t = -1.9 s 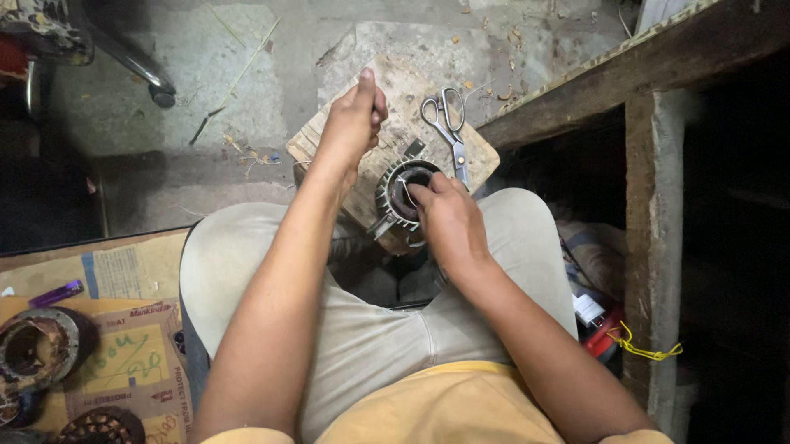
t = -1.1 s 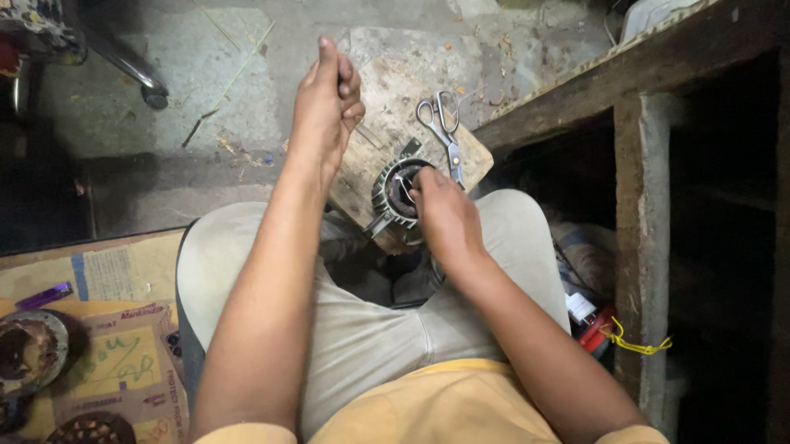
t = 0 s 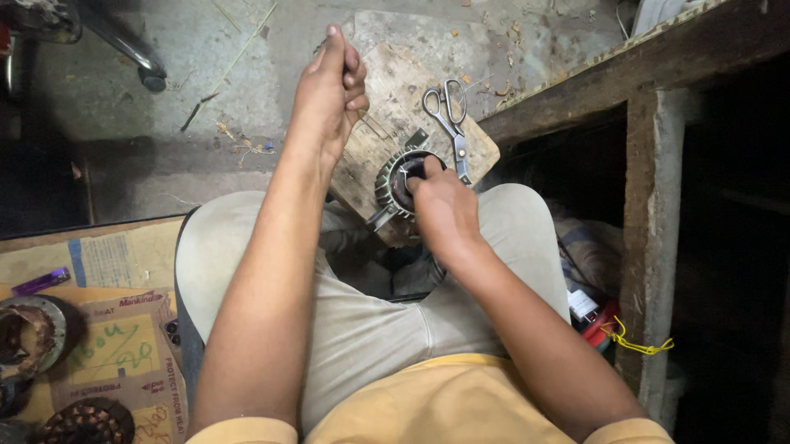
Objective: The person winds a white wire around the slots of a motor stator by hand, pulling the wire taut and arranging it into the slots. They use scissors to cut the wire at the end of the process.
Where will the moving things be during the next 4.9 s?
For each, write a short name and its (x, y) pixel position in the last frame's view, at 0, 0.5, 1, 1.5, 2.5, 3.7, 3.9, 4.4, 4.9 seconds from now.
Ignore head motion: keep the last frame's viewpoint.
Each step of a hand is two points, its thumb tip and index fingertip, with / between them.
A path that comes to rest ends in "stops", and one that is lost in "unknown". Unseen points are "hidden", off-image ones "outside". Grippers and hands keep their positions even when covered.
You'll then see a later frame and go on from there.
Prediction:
white winding wire: (401, 171) (409, 176) (409, 177) (409, 181) (411, 174) (388, 143) (385, 138) (383, 131) (381, 137)
left hand: (331, 23)/(349, 61) (270, 13)/(282, 57) (410, 120)/(383, 70) (405, 135)/(393, 136) (354, 36)/(359, 55) (348, 47)/(364, 68) (343, 34)/(359, 61) (303, 2)/(327, 32) (327, 17)/(347, 43)
right hand: (423, 199)/(412, 191) (420, 188)/(424, 175) (421, 188)/(419, 177) (428, 194)/(416, 177) (427, 186)/(428, 180) (427, 194)/(424, 198) (425, 193)/(419, 190) (427, 179)/(421, 165) (425, 190)/(415, 186)

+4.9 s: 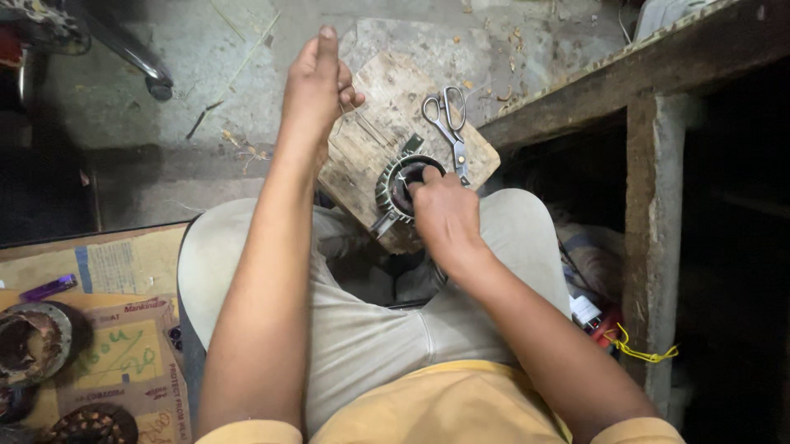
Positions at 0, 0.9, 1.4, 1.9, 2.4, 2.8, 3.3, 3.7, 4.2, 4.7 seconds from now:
white winding wire: (381, 146) (395, 160) (387, 154) (382, 151) (374, 145) (317, 100) (322, 100) (314, 102) (331, 90) (493, 211)
left hand: (328, 29)/(348, 53) outside/(294, 40) (267, 1)/(297, 32) outside/(298, 30) outside/(276, 11) outside outside outside outside (332, 89)/(295, 71)
right hand: (425, 198)/(415, 193) (453, 169)/(440, 154) (423, 199)/(421, 188) (429, 197)/(422, 186) (420, 194)/(412, 190) (413, 190)/(419, 180) (419, 187)/(429, 188) (411, 181)/(417, 185) (416, 152)/(420, 117) (726, 278)/(653, 312)

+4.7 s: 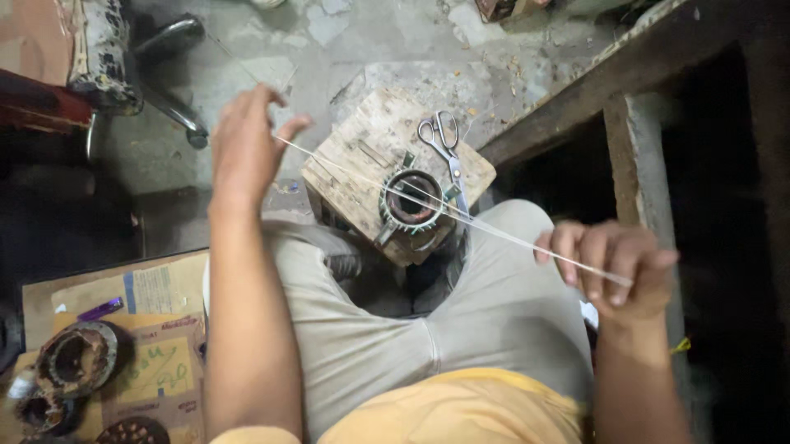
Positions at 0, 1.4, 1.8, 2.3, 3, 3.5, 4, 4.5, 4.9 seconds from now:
white winding wire: (451, 212) (456, 317) (444, 290) (392, 333) (385, 296) (396, 307) (469, 279) (471, 238) (417, 211)
left hand: (309, 119)/(277, 106) (410, 289)/(425, 279) (376, 185)/(410, 207) (102, 87)/(153, 99) (438, 339)/(422, 345) (461, 341)/(465, 336) (452, 329)/(438, 310) (384, 296)/(354, 265) (381, 156)/(374, 150)
right hand: (671, 258)/(615, 301) (513, 154)/(471, 175) (481, 353)/(467, 370) (494, 424)/(492, 435) (463, 187)/(415, 175) (411, 260)/(378, 285) (548, 54)/(531, 45) (655, 116)/(642, 119) (448, 171)/(447, 160)

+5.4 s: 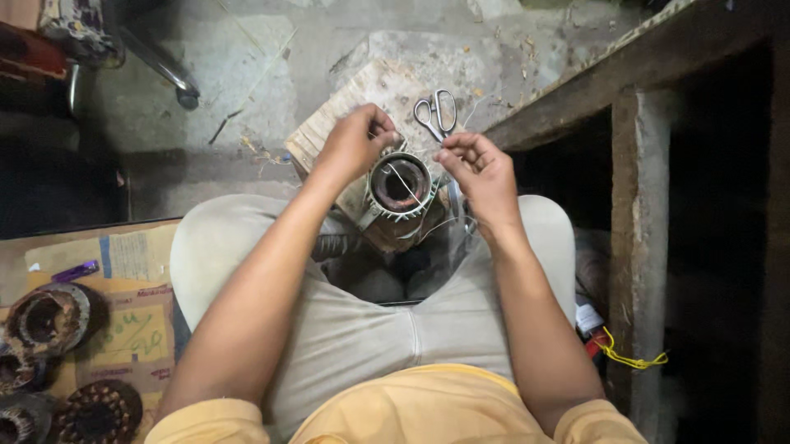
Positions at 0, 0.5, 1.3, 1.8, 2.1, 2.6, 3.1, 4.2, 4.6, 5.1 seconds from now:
white winding wire: (421, 207) (412, 183) (430, 268) (422, 219) (420, 221) (415, 214) (417, 212) (409, 203) (403, 191) (401, 189)
left hand: (394, 141)/(386, 134) (384, 107)/(381, 103) (352, 326)/(373, 284) (403, 184)/(407, 199) (421, 203)/(423, 211) (403, 177)/(411, 187) (415, 202)/(406, 191) (406, 175)/(401, 159) (381, 177)/(380, 159) (376, 174)/(378, 165)
right hand: (440, 159)/(443, 148) (447, 219)/(445, 212) (536, 235)/(543, 230) (443, 201)/(440, 193) (435, 199)/(432, 192) (442, 193)/(434, 189) (430, 203)/(425, 199) (439, 197)/(435, 192) (422, 185)/(423, 175) (413, 185)/(409, 175)

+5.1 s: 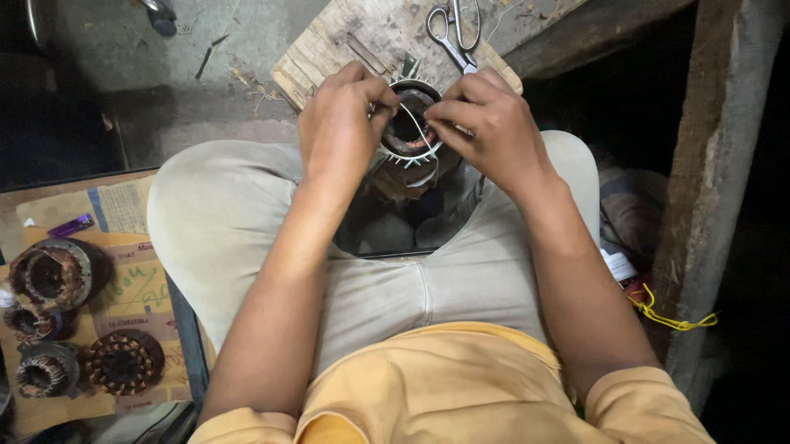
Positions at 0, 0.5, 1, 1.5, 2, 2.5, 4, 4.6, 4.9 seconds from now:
white winding wire: (421, 133) (422, 137) (417, 135) (408, 128) (410, 129) (404, 128) (390, 66) stops
motor stator in green finned housing: (410, 127) (410, 127) (410, 127) (401, 129) (399, 121) (400, 117) (401, 75) (408, 82) (412, 83)
left hand: (386, 114)/(389, 102) (397, 114)/(390, 104) (391, 114)/(383, 99) (386, 113)/(375, 71) (387, 94)/(372, 55) (385, 101)/(371, 57) (389, 38)/(394, 9) (394, 41)/(404, 13) (393, 40)/(408, 16)
right hand: (436, 128)/(432, 115) (425, 124)/(422, 114) (424, 118)/(425, 111) (418, 115)/(418, 107) (420, 102)/(422, 93) (416, 109)/(419, 100) (416, 28)/(406, 27) (414, 41)/(390, 35) (409, 36)/(386, 33)

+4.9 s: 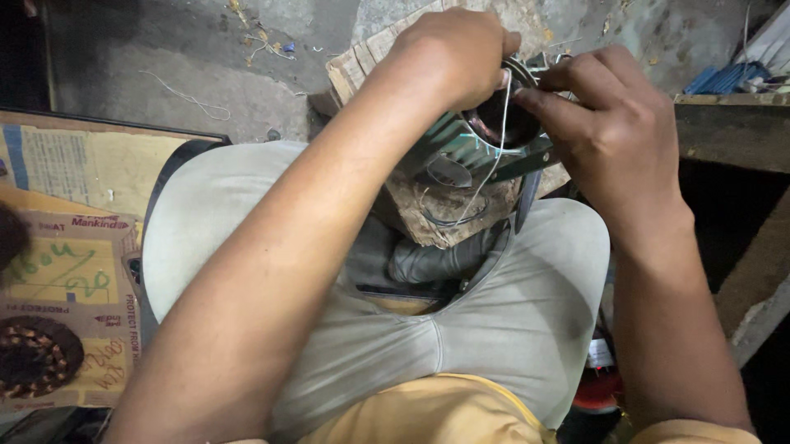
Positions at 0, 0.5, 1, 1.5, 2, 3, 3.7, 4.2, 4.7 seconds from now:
white winding wire: (502, 133) (507, 142) (498, 164) (482, 175) (480, 188) (482, 182) (477, 182) (489, 198) (485, 201)
motor stator in green finned housing: (486, 125) (500, 120) (489, 165) (479, 183) (477, 193) (493, 192) (492, 186) stops
left hand: (490, 75)/(512, 50) (495, 72)/(497, 73) (472, 138)/(513, 80) (464, 159)/(481, 101) (445, 158)/(433, 127) (463, 150)/(464, 135) (468, 151)/(463, 136) (494, 159)/(492, 161) (495, 159)/(487, 148)
right hand: (545, 107)/(523, 94) (539, 122)/(545, 124) (502, 166)/(522, 169) (484, 173)/(504, 181) (496, 205)/(501, 191) (490, 201)/(485, 198) (491, 211)/(496, 206) (530, 226)/(536, 209) (511, 213)/(522, 201)

